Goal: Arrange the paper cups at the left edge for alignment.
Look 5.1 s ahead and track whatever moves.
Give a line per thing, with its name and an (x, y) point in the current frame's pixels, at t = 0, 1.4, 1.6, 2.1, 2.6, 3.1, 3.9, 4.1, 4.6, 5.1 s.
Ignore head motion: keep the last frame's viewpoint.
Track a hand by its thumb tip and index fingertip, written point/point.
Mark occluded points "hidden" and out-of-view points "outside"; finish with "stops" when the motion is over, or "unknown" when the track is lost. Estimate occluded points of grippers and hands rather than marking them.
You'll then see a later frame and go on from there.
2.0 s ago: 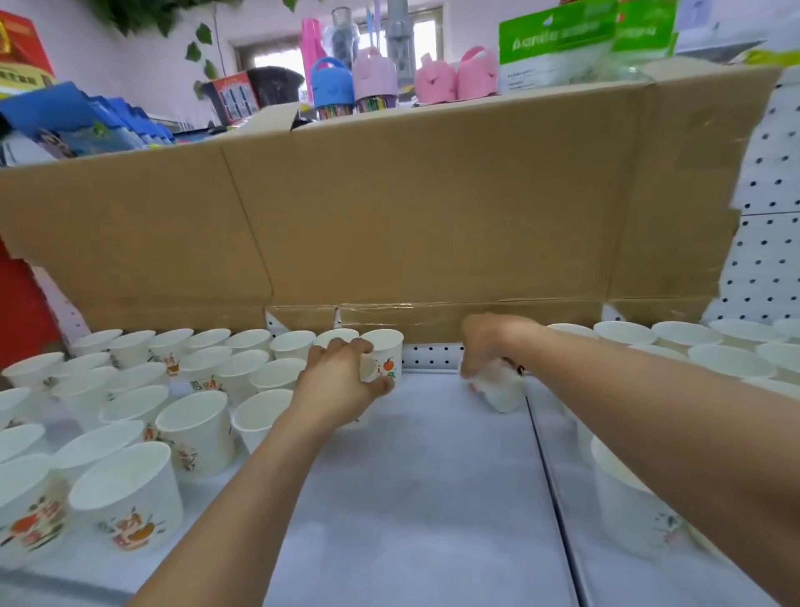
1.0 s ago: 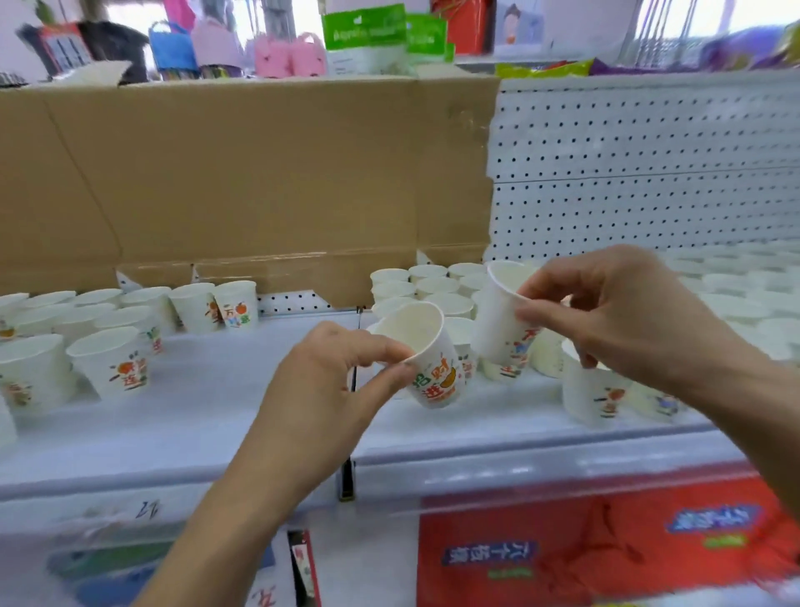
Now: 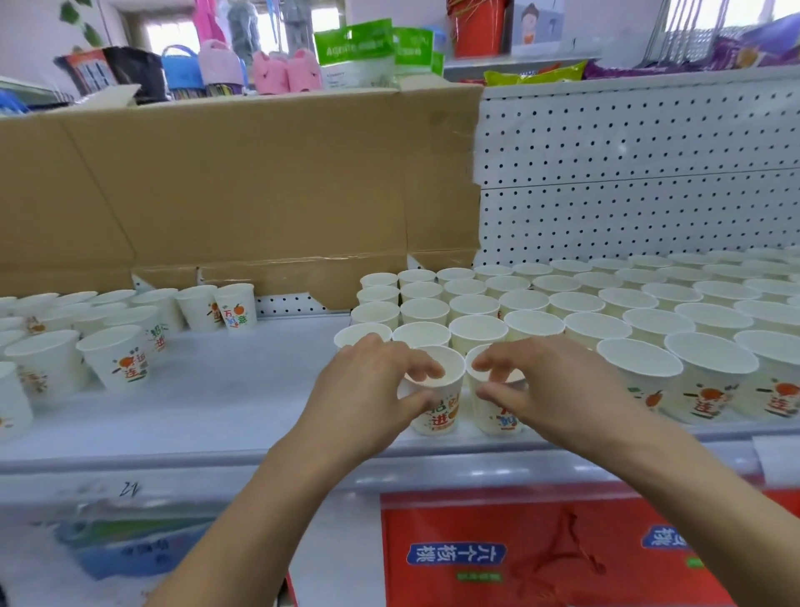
white printed paper cup: (436, 390) hidden (515, 381) (515, 381) (515, 381) (515, 381) hidden hidden hidden hidden
white printed paper cup: (498, 390) hidden (526, 382) (526, 382) (526, 382) (526, 382) hidden hidden hidden hidden
white printed paper cup: (116, 357) (9, 401) (17, 394) (176, 376) (162, 383) (222, 359) (264, 331) (262, 312) (298, 293) (300, 285)
white printed paper cup: (140, 323) (112, 364) (148, 364) (343, 386) (332, 392) (313, 411) hidden hidden hidden hidden
white printed paper cup: (236, 307) (236, 307) (236, 307) (236, 307) (236, 307) (236, 307) (235, 304) (242, 303) (271, 297) (287, 293)
left hand: (443, 387)/(444, 363) outside (21, 396)/(4, 381) (156, 382)/(155, 373) (155, 387)/(145, 383) (213, 356)/(215, 353) (249, 287)/(229, 286) (258, 291)/(243, 282) (292, 290)/(280, 280) (311, 286)/(296, 279)
right hand: (470, 379)/(466, 357) (53, 356)/(107, 306) (93, 364)/(138, 312) (306, 371)/(354, 333) (304, 387)/(373, 362) (235, 342)/(242, 315) (242, 320)/(247, 296) (251, 301)/(268, 280) (301, 295)/(306, 286) (324, 286)/(326, 287)

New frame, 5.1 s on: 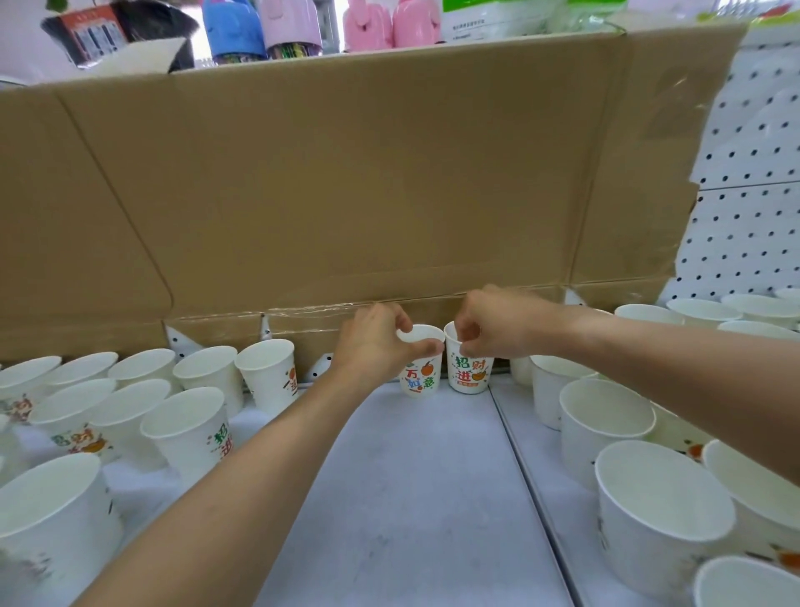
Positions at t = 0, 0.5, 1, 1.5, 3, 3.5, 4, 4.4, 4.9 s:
white printed paper cup: (469, 359) (465, 341) stops
white printed paper cup: (421, 362) (409, 348) stops
white printed paper cup: (210, 372) (213, 368) (216, 365) (395, 393) hidden (416, 384) stops
white printed paper cup: (269, 374) (269, 374) (261, 368) (461, 382) hidden (478, 386) stops
white printed paper cup: (52, 519) (52, 519) (52, 519) hidden (64, 525) (174, 513) (390, 494) (408, 480) (428, 461)
white printed paper cup: (190, 431) (190, 431) (190, 431) (190, 431) (222, 454) (292, 446) (505, 487) (516, 478) (513, 465)
left hand: (441, 343)/(408, 328) (269, 333)/(267, 325) (200, 379)/(216, 372) (387, 390)/(398, 385) (102, 476)/(44, 447) (213, 487)/(187, 424) (447, 440)/(385, 407) (422, 489)/(388, 416) (451, 453)/(407, 404)
right hand: (466, 344)/(479, 349) (355, 335)/(350, 324) (292, 346)/(295, 357) (456, 369)/(468, 371) (162, 444)/(209, 376) (253, 450)/(263, 374) (493, 513)/(444, 411) (495, 482)/(485, 398) (496, 469)/(485, 405)

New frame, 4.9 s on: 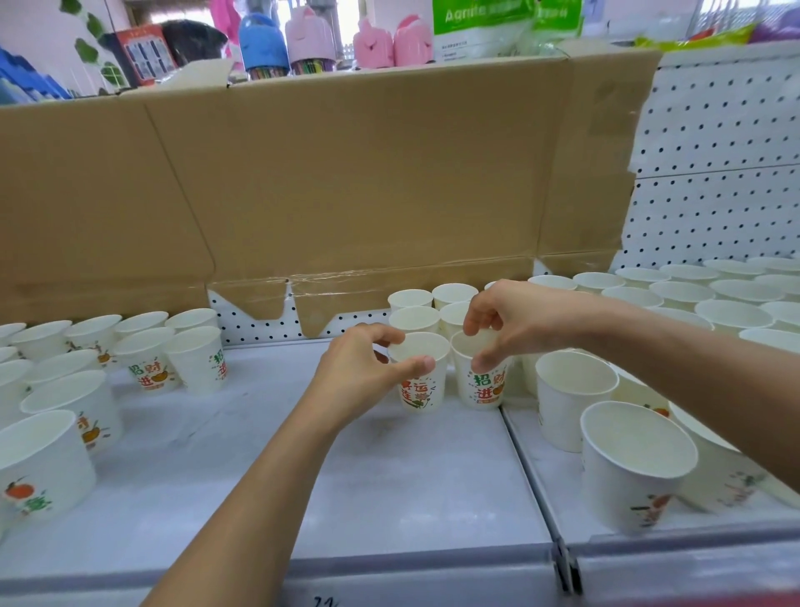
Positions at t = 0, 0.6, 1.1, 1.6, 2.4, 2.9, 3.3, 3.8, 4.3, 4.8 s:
white printed paper cup: outside outside outside outside (355, 449) (401, 434) (431, 421) hidden hidden hidden
white printed paper cup: (39, 466) (39, 466) (39, 466) (37, 453) (433, 451) (478, 429) (496, 421) hidden hidden hidden
white printed paper cup: (74, 404) (74, 404) (74, 404) (74, 404) (74, 404) (74, 404) (74, 404) (74, 404) (70, 412) (79, 423)
left hand: (436, 358)/(405, 334) (392, 375)/(357, 334) outside outside (387, 462)/(358, 362) (392, 433)/(401, 420) (420, 414)/(431, 399) (274, 469)/(262, 397) outside outside
right hand: (468, 371)/(462, 333) (383, 374)/(372, 331) outside/(47, 399) outside/(46, 386) (407, 459)/(423, 359) (482, 412)/(473, 410) (505, 398)/(496, 397) (309, 452)/(306, 414) outside/(78, 347) outside/(57, 347)

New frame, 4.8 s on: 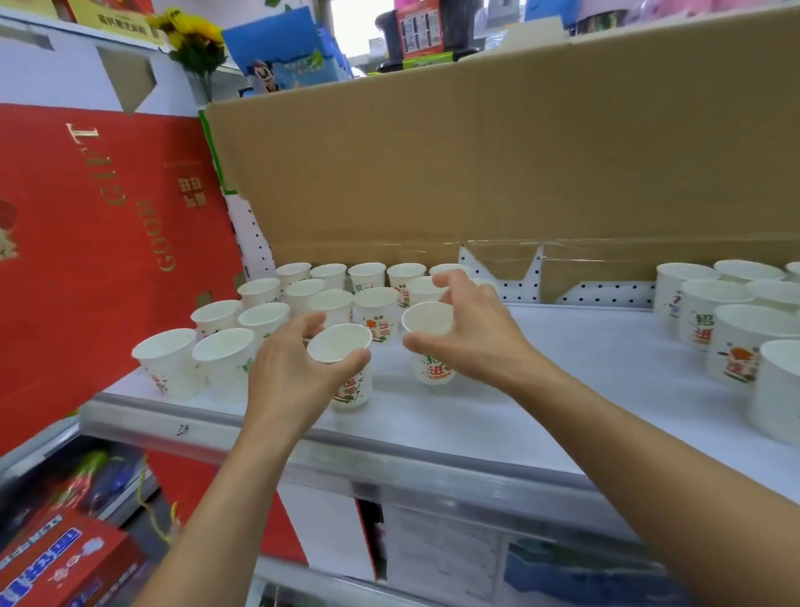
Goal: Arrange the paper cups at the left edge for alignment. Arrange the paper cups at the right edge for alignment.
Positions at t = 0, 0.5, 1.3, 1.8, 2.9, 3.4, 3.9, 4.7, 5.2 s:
white printed paper cup: (342, 365) (714, 411) outside outside hidden hidden outside stops
white printed paper cup: (431, 342) outside outside outside hidden hidden hidden hidden hidden
white printed paper cup: (425, 290) (425, 290) (425, 290) (425, 290) (434, 307) (553, 296) (572, 290) (573, 274) (573, 274)
white printed paper cup: (474, 305) (474, 305) (474, 305) (474, 305) (486, 310) (613, 297) (626, 293) (625, 274) (625, 274)
white printed paper cup: (406, 279) (406, 279) (406, 279) (406, 279) (406, 279) (406, 279) (406, 279) (407, 283) (516, 298)
white printed paper cup: (449, 272) (449, 272) (449, 272) (449, 272) (449, 272) (449, 272) (449, 272) (449, 285) (578, 285)
left hand: (368, 348)/(325, 309) outside/(719, 329) outside outside (451, 298)/(436, 276) (571, 291)/(557, 261) (589, 286)/(570, 257) (399, 271)/(409, 271) (509, 282)/(517, 282)
right hand: (407, 333)/(431, 277) outside outside outside (469, 299)/(472, 268) (613, 290)/(585, 273) (621, 277)/(602, 275) (461, 269)/(456, 274) (593, 270)/(589, 276)

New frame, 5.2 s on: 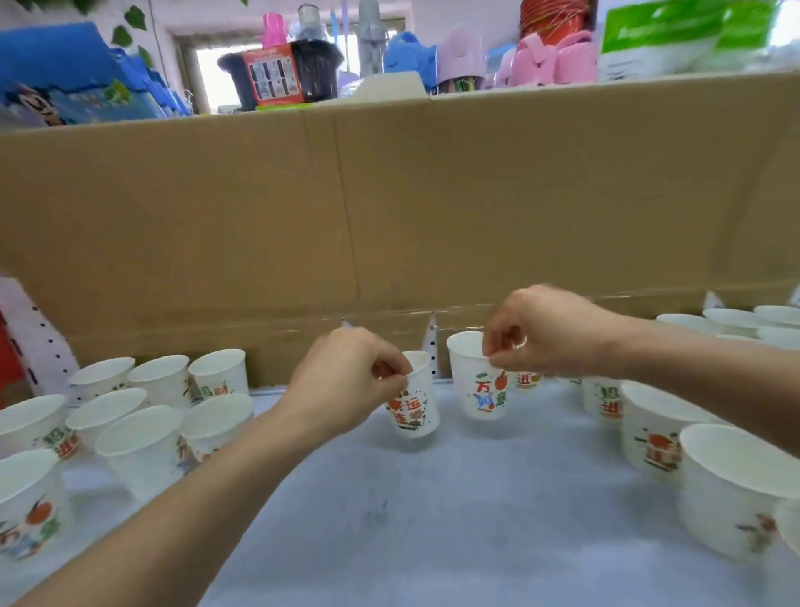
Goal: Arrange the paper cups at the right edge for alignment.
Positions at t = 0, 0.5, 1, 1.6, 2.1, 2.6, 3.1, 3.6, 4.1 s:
white printed paper cup: (411, 394) (499, 400) (493, 385) stops
white printed paper cup: (480, 374) (561, 395) (557, 383) stops
white printed paper cup: (144, 452) (144, 452) (144, 452) (151, 458) (239, 471) (440, 471) (451, 489) (501, 500) (518, 455)
white printed paper cup: (218, 423) (218, 423) (218, 423) (218, 443) (328, 447) (553, 456) (576, 467) (583, 465) (596, 453)
left hand: (399, 377)/(409, 375) (499, 382)/(506, 382) (512, 383)/(493, 345) (156, 447)/(138, 383) (250, 472)/(272, 391) (459, 482)/(477, 392) (481, 492)/(458, 421) (523, 427)/(504, 398) (527, 449)/(510, 408)
right hand: (494, 354)/(491, 361) (565, 372)/(559, 376) (511, 377)/(498, 368) (194, 454)/(211, 404) (312, 454)/(306, 370) (546, 467)/(519, 382) (559, 464)/(533, 393) (565, 460)/(542, 398) (578, 446)/(564, 377)

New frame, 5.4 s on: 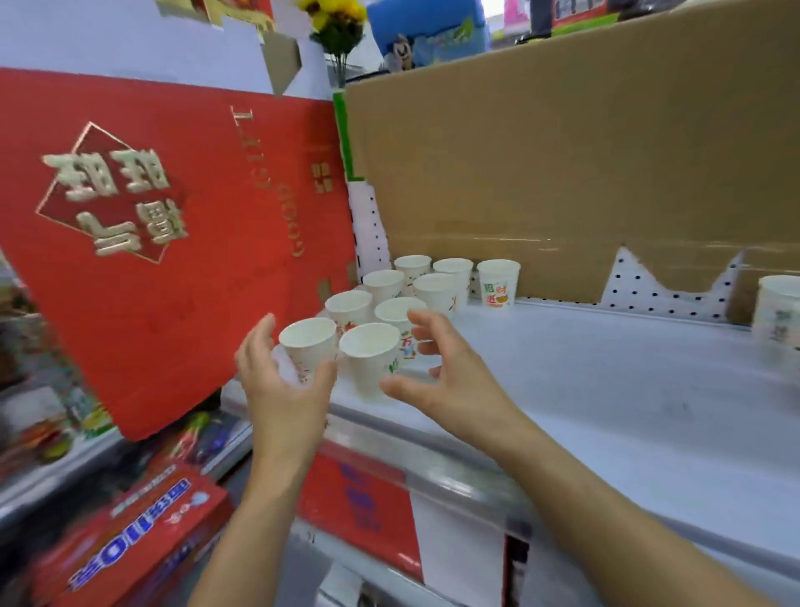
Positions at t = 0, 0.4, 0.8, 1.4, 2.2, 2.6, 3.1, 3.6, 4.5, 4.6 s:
white printed paper cup: (310, 347) (316, 351) (474, 364) outside outside outside outside outside hidden hidden
white printed paper cup: (371, 358) (369, 359) (571, 383) outside outside outside outside outside hidden hidden
white printed paper cup: (349, 309) (349, 309) (349, 309) (349, 309) (349, 309) (349, 309) (349, 309) (349, 309) (374, 329) (395, 336)
white printed paper cup: (400, 323) (400, 323) (400, 323) (400, 323) (400, 323) (400, 323) (400, 323) (400, 323) (422, 340) (446, 347)
left hand: (331, 359)/(276, 315) (351, 350)/(301, 304) (514, 364)/(461, 301) outside/(785, 346) outside outside outside (704, 344)/(656, 301) (380, 324)/(366, 292) (403, 333)/(391, 297)
right hand: (382, 384)/(403, 311) (345, 374)/(374, 304) (537, 391)/(580, 307) outside outside outside outside (738, 393)/(712, 320) (403, 327)/(414, 275) (431, 333)/(441, 282)

